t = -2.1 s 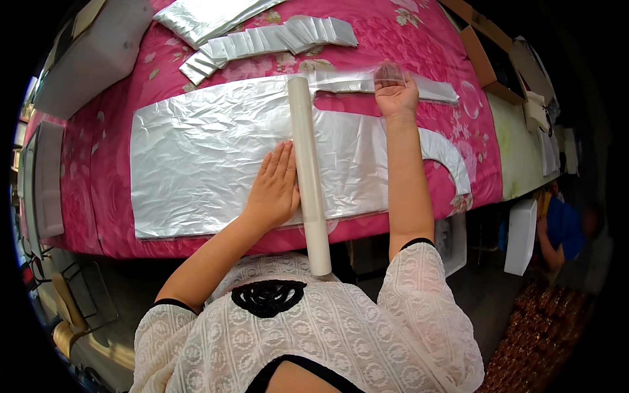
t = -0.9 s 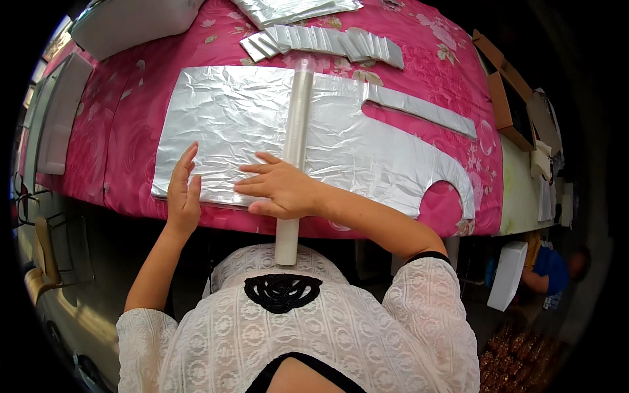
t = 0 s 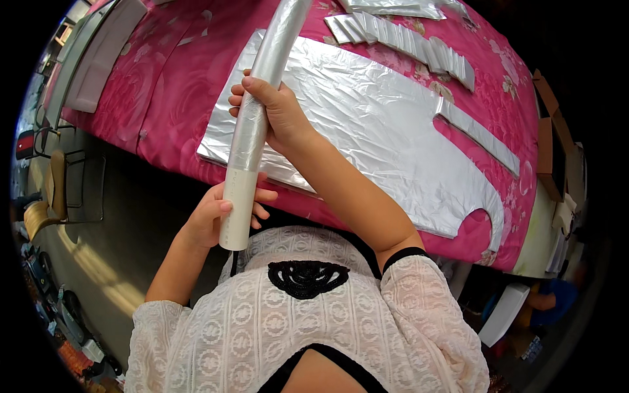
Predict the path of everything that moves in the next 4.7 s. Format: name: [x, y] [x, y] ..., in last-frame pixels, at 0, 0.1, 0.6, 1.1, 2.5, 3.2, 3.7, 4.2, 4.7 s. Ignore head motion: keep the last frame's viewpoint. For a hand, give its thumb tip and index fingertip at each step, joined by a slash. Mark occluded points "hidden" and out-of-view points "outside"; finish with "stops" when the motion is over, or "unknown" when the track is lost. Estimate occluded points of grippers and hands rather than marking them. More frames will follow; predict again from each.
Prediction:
white plastic tube: [255, 116] [274, 117] [333, 150] [320, 182] [352, 159] [398, 165] [388, 91] stops
thin white plastic apron: [265, 79] [290, 73] [356, 125] [352, 162] [383, 140] [363, 158] [366, 155] [365, 172] [374, 146]
left hand: [232, 200]/[260, 177] [268, 202]/[279, 178] [319, 187]/[314, 184] [298, 223]/[297, 224] [333, 238]/[363, 202] [339, 223]/[362, 208] [335, 228]/[358, 215] [331, 217]/[355, 200] [356, 169]/[365, 135]
right hand: [246, 77]/[245, 76] [266, 82]/[269, 75] [329, 135]/[337, 126] [403, 116]/[396, 120] [421, 95]/[422, 93] [422, 196]/[426, 171] [403, 108]/[400, 86] [370, 198]/[366, 182] [379, 160]/[377, 170]

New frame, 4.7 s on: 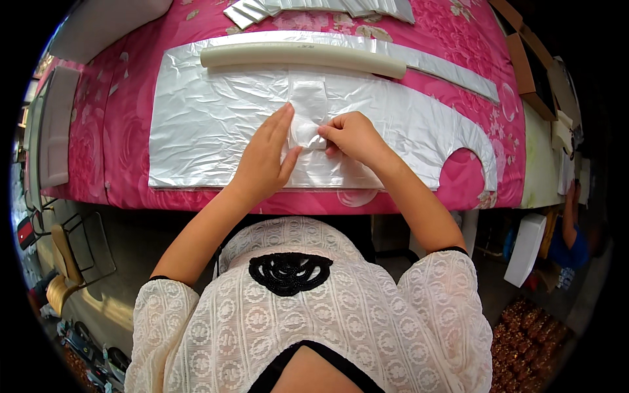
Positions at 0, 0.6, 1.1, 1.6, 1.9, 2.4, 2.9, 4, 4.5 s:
white plastic tube: [304, 54] [304, 54] [304, 54] [304, 54] [304, 54] [304, 54] [304, 54] [310, 68] [344, 118]
thin white plastic apron: [309, 118] [307, 111] [306, 140] [309, 130] [313, 134] [305, 123] [253, 193] [404, 6] [404, 6]
thin white plastic apron: [270, 108] [270, 108] [270, 108] [270, 108] [270, 108] [270, 108] [270, 108] [270, 108] [360, 126]
left hand: [296, 148]/[292, 110] [291, 143]/[306, 120] [292, 175]/[296, 148] [302, 144]/[291, 100] [332, 161]/[308, 106] [277, 181]/[273, 155] [241, 223]/[238, 225] [285, 165]/[290, 131] [347, 161]/[348, 113]
right hand: [321, 130]/[324, 140] [326, 135]/[312, 114] [325, 157]/[319, 150] [322, 127]/[327, 143] [323, 132]/[329, 145] [289, 133]/[290, 100] [240, 214]/[234, 206] [356, 112]/[361, 82] [467, 144]/[472, 134]

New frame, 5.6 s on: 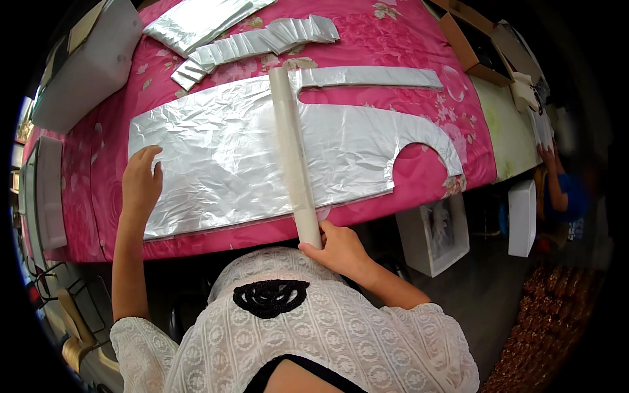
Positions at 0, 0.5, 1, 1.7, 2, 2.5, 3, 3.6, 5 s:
white plastic tube: [293, 160] [296, 160] [294, 156] [294, 156] [294, 156] [294, 156] [294, 156] [173, 190] [195, 167]
thin white plastic apron: [270, 157] [266, 140] [261, 146] [227, 149] [216, 137] [222, 150] [206, 154] [154, 173] [197, 123]
left hand: [157, 167]/[158, 152] [283, 179]/[278, 147] [284, 178]/[278, 146] [291, 177]/[284, 145] [272, 172]/[271, 140] [269, 126]/[251, 98] [250, 124]/[238, 94] [140, 233]/[128, 216] [210, 232]/[206, 211]
right hand: [302, 248]/[320, 234] [302, 209]/[317, 209] [335, 66]/[321, 67] [130, 170]/[142, 145] [176, 169]/[153, 151] [310, 81]/[311, 75] [315, 179]/[309, 143] [151, 237]/[142, 224] [172, 155]/[186, 136]

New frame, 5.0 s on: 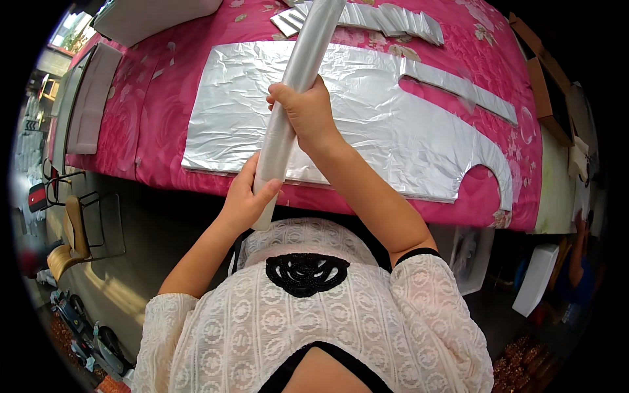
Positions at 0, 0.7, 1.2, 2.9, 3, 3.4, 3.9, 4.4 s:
white plastic tube: [287, 110] [296, 172] [292, 182] [411, 108] [399, 112] [349, 92] [353, 72] [353, 72]
thin white plastic apron: [302, 69] [314, 149] [338, 135] [334, 127] [334, 127] [331, 132] [330, 144] [332, 147]
left hand: [277, 180]/[275, 159] [267, 225]/[271, 213] [261, 229]/[267, 214] [322, 211]/[339, 175] [322, 210]/[338, 176] [321, 205]/[337, 181] [302, 213]/[314, 202] [304, 181]/[323, 155]
right hand: [269, 88]/[284, 77] [361, 86]/[359, 94] [405, 80]/[404, 84] [412, 129]/[410, 98] [409, 134]/[406, 101] [358, 99]/[343, 76] [349, 174]/[330, 158] [342, 167]/[332, 152]

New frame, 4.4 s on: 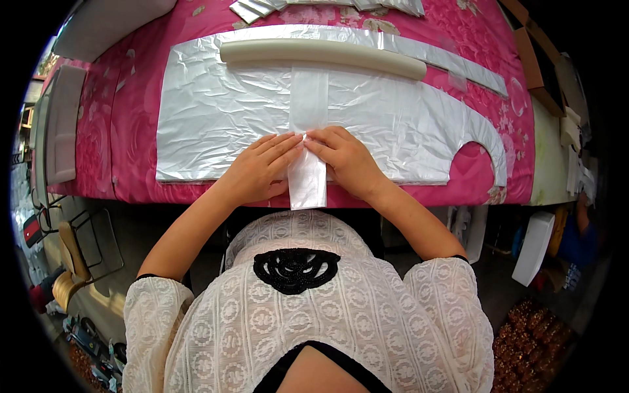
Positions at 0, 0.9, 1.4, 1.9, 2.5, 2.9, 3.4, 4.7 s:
thin white plastic apron: [309, 138] [312, 102] [313, 103] [306, 131] [300, 112] [311, 113] [286, 132] outside
bunch of folded plastic aprons: [327, 3] [327, 3] [327, 3] [327, 3] [327, 3] [327, 3] [327, 3] outside
left hand: [284, 177]/[300, 148] [308, 145]/[306, 106] [296, 128]/[306, 100] [288, 162]/[300, 136] [286, 119]/[262, 79] [330, 147]/[297, 90] [260, 204]/[266, 210] outside/[258, 6]
right hand: [322, 157]/[310, 143] [320, 126]/[330, 87] [331, 117]/[315, 96] [325, 147]/[315, 140] [314, 109]/[324, 127] [317, 124]/[330, 124] [256, 148]/[254, 112] outside

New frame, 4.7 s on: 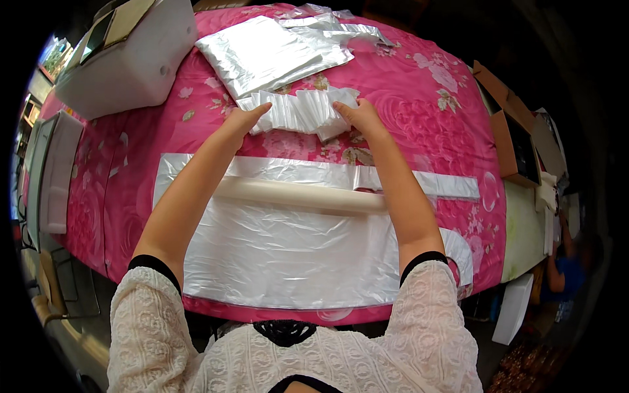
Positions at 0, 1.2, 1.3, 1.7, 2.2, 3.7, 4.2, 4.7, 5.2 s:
bunch of folded plastic aprons: [298, 112] [294, 246] [292, 252] [298, 258] [296, 259] [104, 128] [112, 130] [112, 130] [94, 140]
left hand: [271, 103]/[250, 113] [298, 292]/[258, 215] [296, 296]/[262, 218] [294, 291]/[266, 220] [299, 299]/[263, 218] [108, 128]/[111, 124] [115, 128]/[102, 117] [115, 119]/[98, 108] [160, 157]/[154, 133]
right hand: [332, 104]/[346, 105] [292, 273]/[310, 214] [287, 285]/[310, 217] [299, 294]/[325, 213] [295, 287]/[326, 213] [258, 268]/[255, 236] [258, 268]/[255, 238] [259, 268]/[255, 238] [312, 216]/[316, 183]

